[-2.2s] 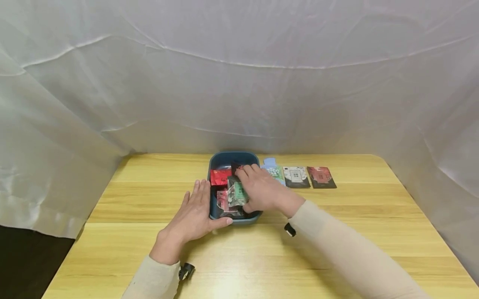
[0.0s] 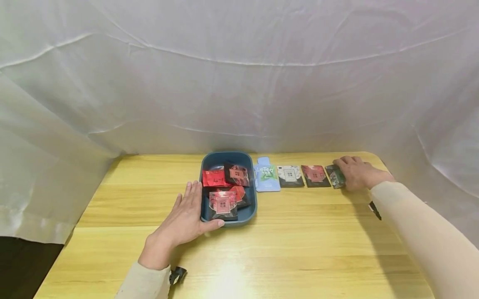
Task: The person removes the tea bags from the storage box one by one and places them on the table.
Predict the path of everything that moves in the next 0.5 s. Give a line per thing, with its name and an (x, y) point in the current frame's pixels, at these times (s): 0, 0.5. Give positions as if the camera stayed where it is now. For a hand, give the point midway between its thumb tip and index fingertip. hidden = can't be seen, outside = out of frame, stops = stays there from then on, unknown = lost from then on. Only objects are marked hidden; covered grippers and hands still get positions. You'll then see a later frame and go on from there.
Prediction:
right hand: (341, 174) (333, 168)

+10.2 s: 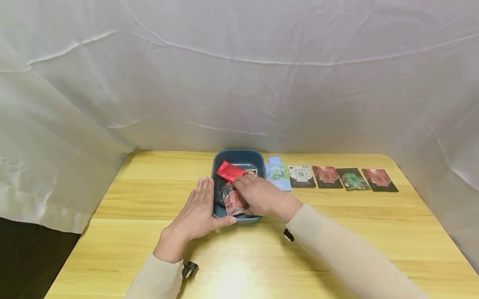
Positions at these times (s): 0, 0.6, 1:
pink and black tea bag: (234, 200) (233, 199) (243, 185)
right hand: (240, 198) (237, 195) (248, 183)

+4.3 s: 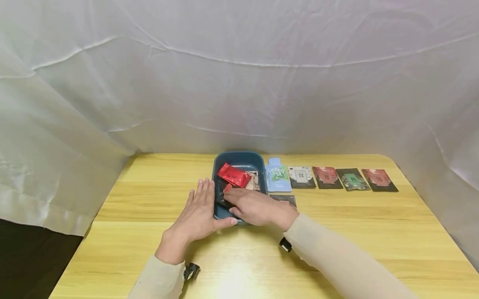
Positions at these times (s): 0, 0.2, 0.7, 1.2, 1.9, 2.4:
red and black tea bag: (227, 194) (228, 198) (232, 201) (234, 197) (237, 204) (236, 201)
right hand: (228, 205) (234, 213) (245, 204) (237, 202) (244, 203) (241, 203)

